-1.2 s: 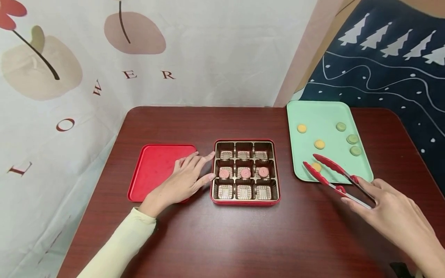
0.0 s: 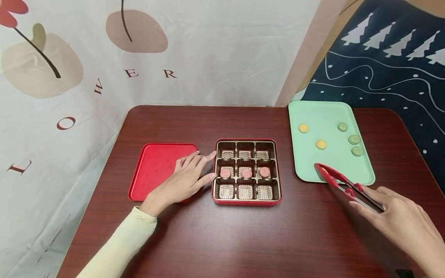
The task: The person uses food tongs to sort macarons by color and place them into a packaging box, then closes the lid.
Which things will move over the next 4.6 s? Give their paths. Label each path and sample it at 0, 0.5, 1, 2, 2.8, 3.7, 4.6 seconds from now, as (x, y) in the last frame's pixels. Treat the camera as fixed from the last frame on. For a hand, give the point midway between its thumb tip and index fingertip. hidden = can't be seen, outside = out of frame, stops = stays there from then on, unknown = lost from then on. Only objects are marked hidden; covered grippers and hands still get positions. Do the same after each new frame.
red-tipped metal tongs: (353, 189) (351, 182) (335, 169) (294, 161) (290, 162) (297, 161) (323, 161)
right hand: (354, 198) (352, 192) (337, 179) (295, 169) (291, 169) (298, 169) (326, 169)

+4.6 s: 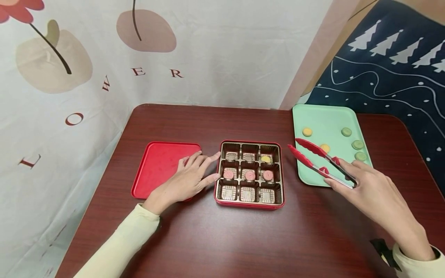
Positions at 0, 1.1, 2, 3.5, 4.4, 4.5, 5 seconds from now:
red-tipped metal tongs: (327, 164) (347, 167) (353, 167) (344, 163) (311, 163) (309, 163) (296, 165)
yellow macaron: (325, 148) (325, 148) (325, 148) (311, 141) (276, 142) (274, 142) (260, 146)
right hand: (329, 173) (352, 176) (357, 176) (347, 171) (313, 171) (311, 171) (297, 172)

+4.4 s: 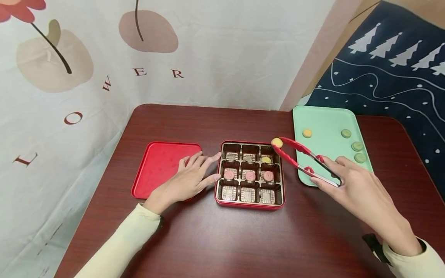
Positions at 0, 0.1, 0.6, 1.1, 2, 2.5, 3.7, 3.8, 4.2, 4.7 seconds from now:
red-tipped metal tongs: (311, 164) (309, 163) (296, 165) (289, 166) (310, 162) (323, 158) (333, 152) stops
yellow macaron: (277, 143) (274, 143) (261, 146) (254, 150) (254, 158) stops
right hand: (313, 171) (311, 172) (297, 173) (289, 173) (310, 169) (324, 166) (334, 159) stops

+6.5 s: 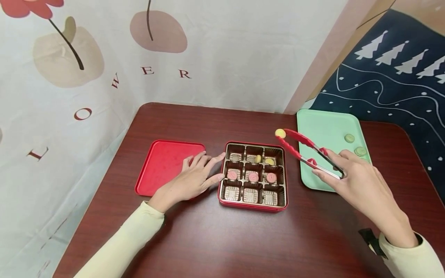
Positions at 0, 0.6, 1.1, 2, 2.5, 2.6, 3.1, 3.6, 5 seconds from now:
red-tipped metal tongs: (315, 156) (297, 160) (285, 163) (273, 165) (276, 165) (282, 165) (328, 166) (349, 172) (388, 184)
yellow macaron: (280, 134) (262, 140) (248, 144) (238, 149) (236, 157) stops
right hand: (316, 164) (297, 167) (284, 169) (272, 170) (276, 171) (282, 171) (327, 174) (351, 180) (386, 195)

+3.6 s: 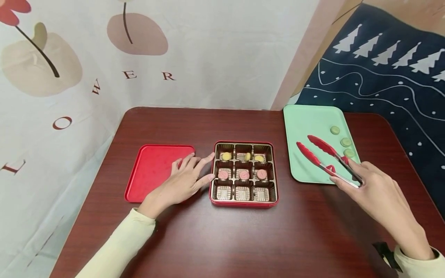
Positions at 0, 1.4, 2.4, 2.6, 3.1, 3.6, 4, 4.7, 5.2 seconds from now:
red-tipped metal tongs: (335, 163) (373, 172) (373, 172) (373, 172) (367, 171) (365, 172) (355, 171) (336, 179) (320, 188)
right hand: (338, 171) (371, 183) (374, 180) (372, 181) (367, 181) (364, 182) (356, 179) (335, 188) (320, 197)

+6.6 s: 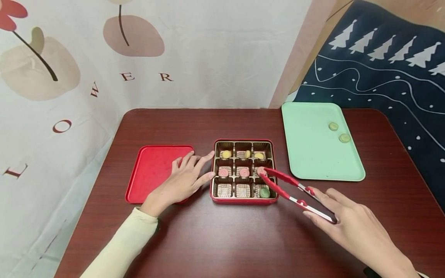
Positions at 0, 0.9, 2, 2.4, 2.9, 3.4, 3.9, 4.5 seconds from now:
red-tipped metal tongs: (302, 195) (331, 174) (353, 166) (359, 164) (362, 161) (366, 159) (368, 157) (363, 157)
right hand: (305, 206) (332, 184) (354, 174) (360, 172) (362, 171) (364, 169) (367, 165) (361, 165)

